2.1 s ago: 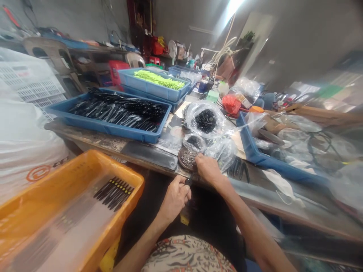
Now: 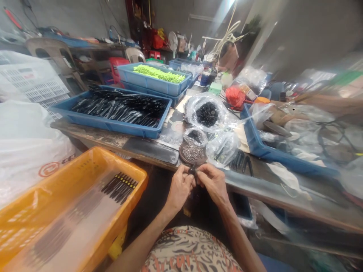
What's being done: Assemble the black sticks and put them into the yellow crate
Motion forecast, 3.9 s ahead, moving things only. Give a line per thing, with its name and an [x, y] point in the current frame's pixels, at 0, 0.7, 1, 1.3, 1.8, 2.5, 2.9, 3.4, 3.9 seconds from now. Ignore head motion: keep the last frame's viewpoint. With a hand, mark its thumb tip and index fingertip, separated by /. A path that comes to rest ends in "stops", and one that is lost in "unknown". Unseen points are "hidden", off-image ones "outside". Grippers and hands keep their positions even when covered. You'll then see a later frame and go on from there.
black plastic stick: [192, 172] [195, 172] [194, 173] [194, 173] [195, 174] [197, 176] [201, 178] [205, 182] [210, 182]
left hand: [195, 174]/[192, 175] [199, 176]/[196, 176] [196, 176]/[196, 176] [194, 178]/[197, 175] [195, 179]/[197, 177] [199, 181]/[197, 182] [206, 185]/[202, 184] [208, 187]/[205, 184] [208, 186]/[213, 184]
right hand: [198, 172]/[198, 174] [201, 173]/[201, 173] [200, 175]/[196, 174] [200, 175]/[198, 176] [201, 177]/[201, 178] [199, 178]/[205, 174] [202, 180]/[204, 179] [209, 173]/[210, 181] [214, 171]/[215, 181]

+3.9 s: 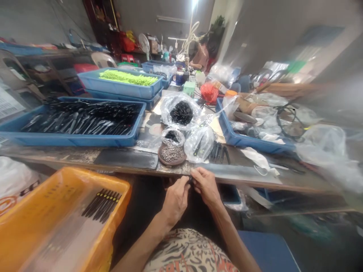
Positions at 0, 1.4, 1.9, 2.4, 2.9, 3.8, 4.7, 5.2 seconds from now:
black plastic stick: [190, 180] [184, 177] [182, 178] stops
small thin metal piece: hidden hidden hidden hidden [192, 161] [183, 171] [182, 173] [181, 174]
left hand: [188, 185]/[193, 181] [186, 181]/[181, 181] [184, 180]/[180, 180] [184, 180]/[179, 180] [183, 179]/[179, 179] [182, 179]/[181, 181] stops
right hand: [191, 169]/[194, 177] [196, 155]/[193, 156] [199, 153]/[197, 156] [198, 160]/[196, 163] [195, 162]/[195, 159] [185, 180]/[183, 176] stops

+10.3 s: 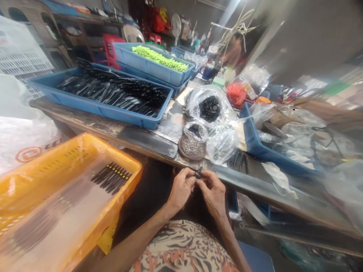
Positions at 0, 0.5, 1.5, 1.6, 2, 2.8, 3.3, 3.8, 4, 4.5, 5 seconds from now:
right hand: [198, 178]/[200, 175] [199, 175]/[200, 174] [198, 174]/[197, 177] [198, 174]/[196, 179] [198, 174]/[197, 182] [194, 176]/[194, 179] [196, 177]/[196, 177] [201, 176]/[199, 181] [203, 175]/[201, 185] [200, 175]/[201, 171] [199, 177]/[199, 172]

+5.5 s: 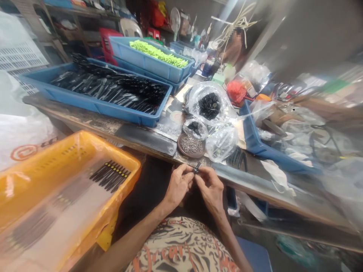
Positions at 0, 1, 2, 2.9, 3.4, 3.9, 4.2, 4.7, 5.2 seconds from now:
right hand: [198, 175]/[198, 170] [197, 175]/[199, 171] [195, 174]/[197, 170] [196, 173]/[195, 175] [198, 173]/[193, 179] [194, 174]/[191, 182] [194, 174]/[193, 185] stops

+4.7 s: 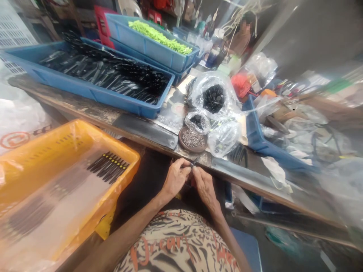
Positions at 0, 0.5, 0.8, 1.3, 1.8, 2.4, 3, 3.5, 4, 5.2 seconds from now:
left hand: [191, 169]/[192, 168] [191, 168]/[191, 168] [191, 168]/[191, 168] [190, 168]/[191, 168] [190, 169]/[191, 167] [190, 169]/[191, 168] [192, 169]/[191, 168] [195, 170]/[194, 169] [193, 169]/[195, 170] [196, 171]/[199, 172]
right hand: [195, 167]/[193, 181] [194, 167]/[193, 181] [194, 166]/[192, 181] [193, 167]/[192, 180] [194, 167]/[192, 180] [193, 167]/[192, 180] [193, 167]/[192, 170] [197, 169]/[198, 171] [197, 167]/[198, 168] [197, 169]/[194, 168]

